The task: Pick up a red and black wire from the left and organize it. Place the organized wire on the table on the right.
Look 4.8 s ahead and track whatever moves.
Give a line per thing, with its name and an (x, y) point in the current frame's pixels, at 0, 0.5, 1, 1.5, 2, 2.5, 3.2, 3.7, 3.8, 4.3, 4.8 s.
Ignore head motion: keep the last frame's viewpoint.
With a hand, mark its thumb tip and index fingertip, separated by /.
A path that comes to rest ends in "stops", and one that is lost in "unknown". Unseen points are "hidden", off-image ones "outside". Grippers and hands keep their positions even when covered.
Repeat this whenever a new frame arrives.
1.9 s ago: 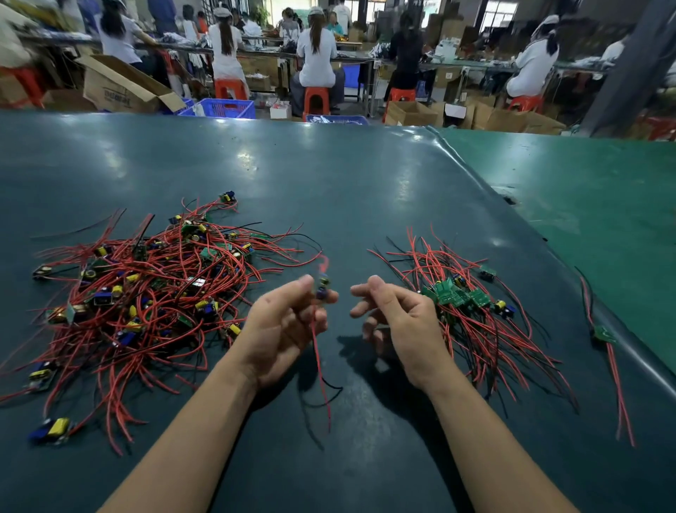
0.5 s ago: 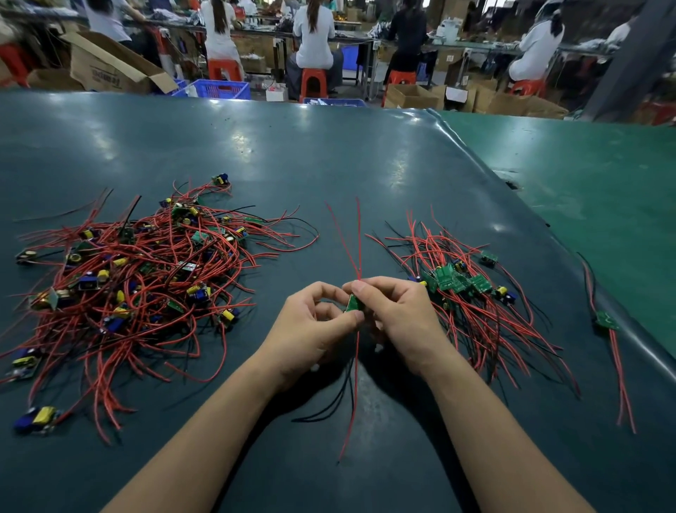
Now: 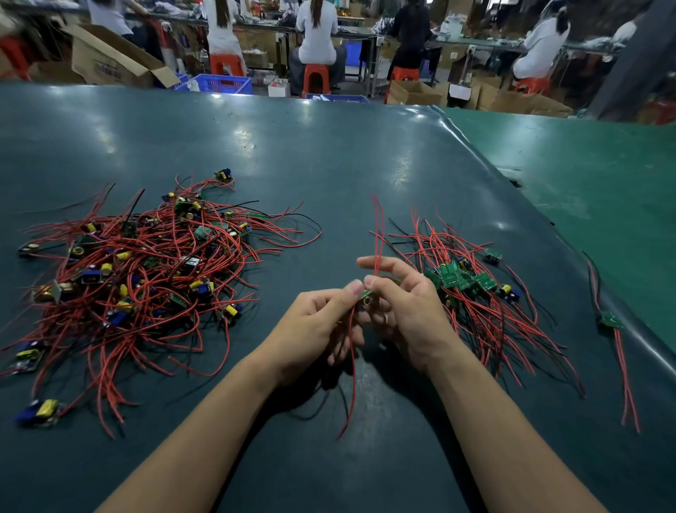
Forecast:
small circuit board with red and black wires: (365, 297) (364, 315) (366, 309) (357, 284) (354, 308) (419, 247) (458, 264) stops
left hand: (364, 285)/(370, 321) (370, 312)/(353, 341) (366, 311)/(356, 335) (359, 290)/(362, 311) (366, 315)/(366, 320) (286, 250)/(286, 256) (274, 263)/(260, 245) (248, 266)/(222, 254) (247, 266)/(231, 260) (351, 282)/(348, 280) (364, 295)/(351, 312)
right hand: (361, 280)/(357, 267) (383, 268)/(378, 256) (422, 252)/(416, 248) (359, 276)/(355, 293) (351, 293)/(361, 311) (434, 237)/(431, 260) (429, 249)/(419, 268) (409, 255)/(401, 276) (407, 256)/(400, 277) (356, 266)/(343, 293) (403, 249)/(388, 245)

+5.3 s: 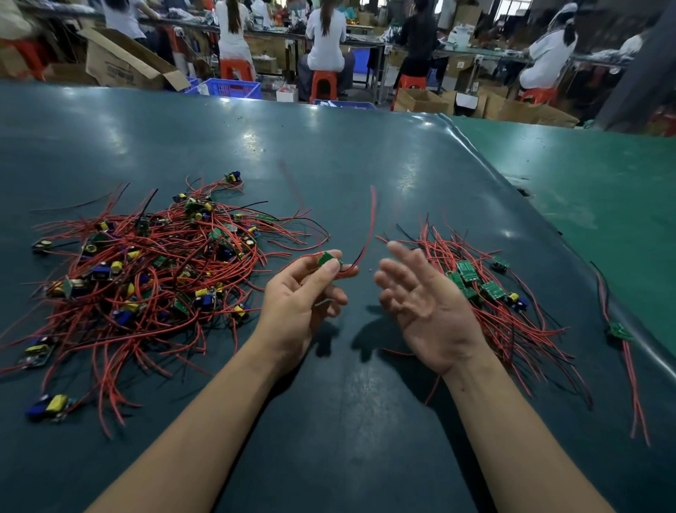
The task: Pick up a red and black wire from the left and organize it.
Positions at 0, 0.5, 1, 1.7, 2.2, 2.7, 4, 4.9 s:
small circuit board with red and black wires: (328, 260) (357, 281) (360, 267) (363, 284) (375, 299) (362, 289) (358, 289) (350, 277)
left hand: (337, 266)/(341, 257) (349, 273)/(352, 273) (336, 295)/(357, 268) (361, 294)/(358, 274) (369, 301)/(367, 293) (361, 291)/(359, 284) (358, 292)/(357, 282) (344, 278)/(344, 274)
right hand: (404, 259)/(383, 251) (366, 281)/(363, 278) (375, 276)/(375, 263) (371, 273)/(368, 281) (385, 286)/(377, 262) (396, 267)/(391, 253) (449, 254)/(436, 251) (375, 271)/(367, 269)

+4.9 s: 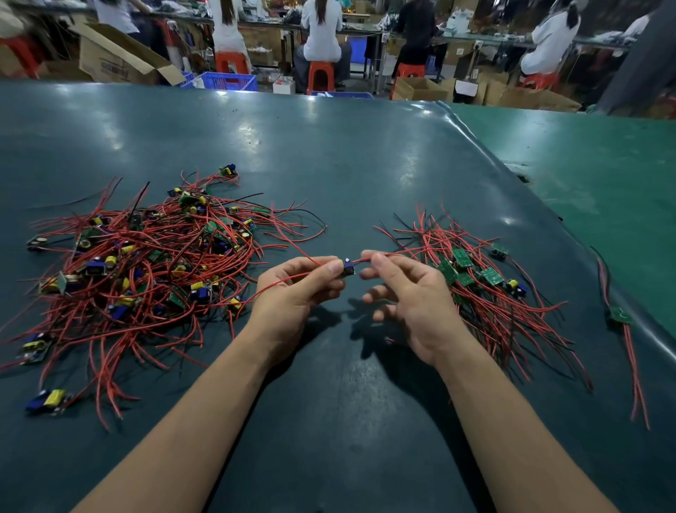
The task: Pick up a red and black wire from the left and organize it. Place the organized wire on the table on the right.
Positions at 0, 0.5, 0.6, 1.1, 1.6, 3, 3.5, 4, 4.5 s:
small circuit board with red and black wires: (345, 268) (334, 264) (313, 250) (306, 280) (352, 302) (363, 304) (358, 319) (350, 317) (348, 314)
left hand: (340, 268)/(339, 264) (335, 265)/(332, 259) (307, 250)/(310, 242) (306, 236)/(325, 262) (375, 272)/(343, 315) (371, 290)/(363, 302) (372, 306)/(351, 316) (361, 307)/(340, 314) (360, 302)/(340, 313)
right hand: (371, 261)/(363, 259) (457, 236)/(441, 242) (464, 236)/(449, 241) (422, 237)/(404, 248) (350, 274)/(347, 284) (357, 273)/(354, 278) (408, 248)/(410, 265) (422, 245)/(409, 255) (423, 254)/(413, 242)

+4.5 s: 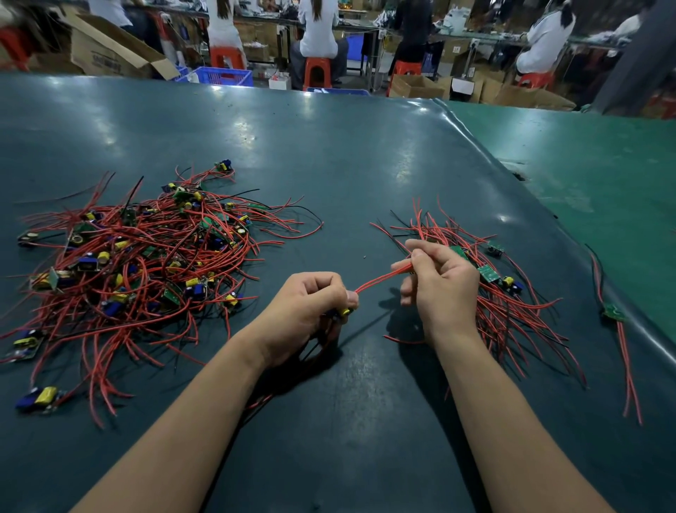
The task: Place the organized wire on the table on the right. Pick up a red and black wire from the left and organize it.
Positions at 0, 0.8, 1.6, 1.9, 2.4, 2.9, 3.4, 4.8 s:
small circuit board with red and black wires: (344, 311) (439, 227) hidden hidden hidden hidden hidden hidden
small circuit board with red and black wires: hidden hidden hidden hidden hidden hidden (382, 253) (407, 259)
small circuit board with red and black wires: hidden hidden hidden hidden hidden hidden (354, 257) (310, 274)
left hand: (356, 298)/(337, 309) (270, 230)/(292, 240) (249, 275)/(234, 269) (240, 266)/(231, 261) (266, 246)/(257, 249) (353, 281)/(355, 276) (348, 275)/(322, 319) (326, 266)/(324, 256)
right hand: (419, 251)/(410, 239) (433, 223)/(427, 242) (402, 251)/(390, 255) (396, 254)/(384, 259) (369, 266)/(359, 274) (341, 299)/(333, 255) (397, 242)/(394, 245) (420, 233)/(407, 234)

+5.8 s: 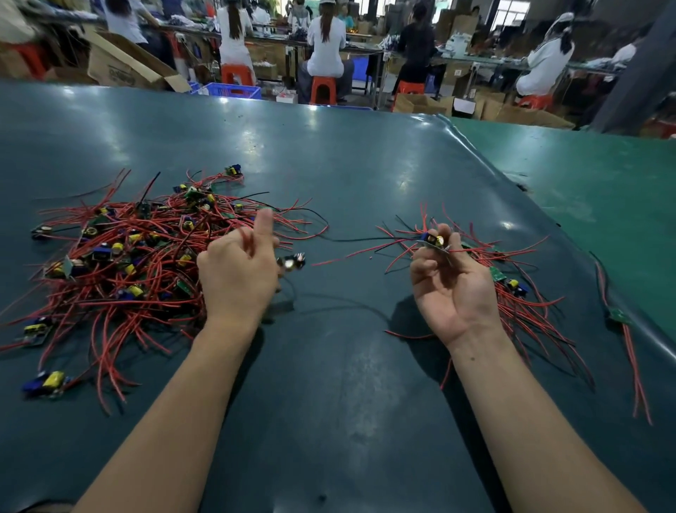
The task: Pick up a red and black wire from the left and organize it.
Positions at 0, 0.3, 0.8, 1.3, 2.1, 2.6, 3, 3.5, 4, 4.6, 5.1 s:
small circuit board with red and black wires: (432, 240) (427, 241) (411, 235) (349, 245) (360, 261) (357, 259) (354, 259) (359, 262) (345, 248) (312, 232) (353, 287)
small circuit board with red and black wires: (293, 261) (264, 269) (212, 283) stops
left hand: (265, 205)/(272, 254) (214, 195)/(230, 204) (373, 281)/(373, 256) (350, 251)/(342, 240) (373, 276)/(365, 258) (369, 269)/(363, 258) (368, 267)/(364, 263) (372, 269)/(366, 264) (360, 254)/(353, 245) (326, 229)/(319, 227) (363, 253)/(368, 284)
right hand: (444, 232)/(438, 227) (436, 232)/(431, 228) (418, 235)/(418, 229) (357, 270)/(366, 241) (376, 251)/(371, 261) (388, 242)/(382, 257) (417, 236)/(399, 245) (438, 226)/(415, 247) (383, 243)/(368, 249) (394, 248)/(387, 272) (369, 256)/(357, 283)

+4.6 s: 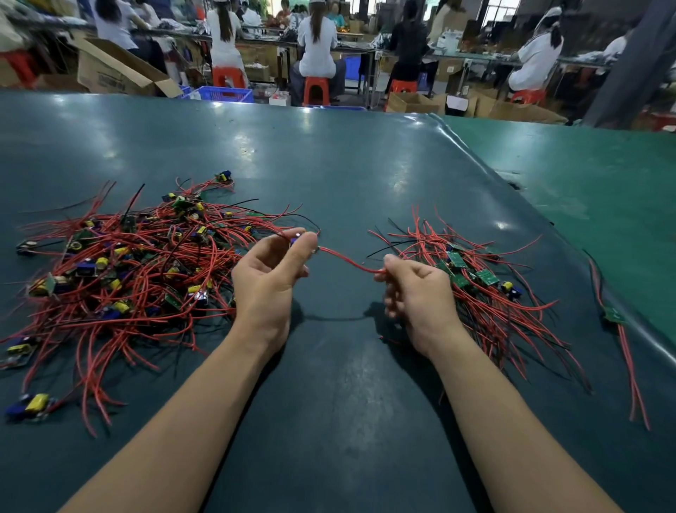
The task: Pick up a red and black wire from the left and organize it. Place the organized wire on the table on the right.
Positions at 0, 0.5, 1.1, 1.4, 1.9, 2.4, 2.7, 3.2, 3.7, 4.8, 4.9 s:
small circuit board with red and black wires: (300, 241) (342, 297) (342, 300) (345, 312) (339, 307) (337, 279) (393, 242) (458, 248) stops
small circuit board with red and black wires: hidden hidden hidden hidden hidden hidden hidden hidden hidden (232, 243) (216, 244)
left hand: (313, 238)/(306, 236) (352, 261)/(358, 292) (361, 280)/(370, 306) (363, 294)/(373, 321) (363, 291)/(369, 312) (336, 249)/(353, 274) (300, 234)/(321, 240) (290, 238)/(303, 259) (263, 269)/(240, 260) (251, 228)/(224, 229) (235, 230)/(205, 228)
right hand: (385, 254)/(378, 279) (357, 265)/(347, 292) (378, 250)/(366, 259) (409, 242)/(402, 259) (419, 237)/(409, 257) (345, 281)/(336, 266) (401, 238)/(411, 243) (416, 245)/(408, 248) (371, 258)/(369, 257) (369, 274)/(360, 264) (368, 274)/(360, 264)

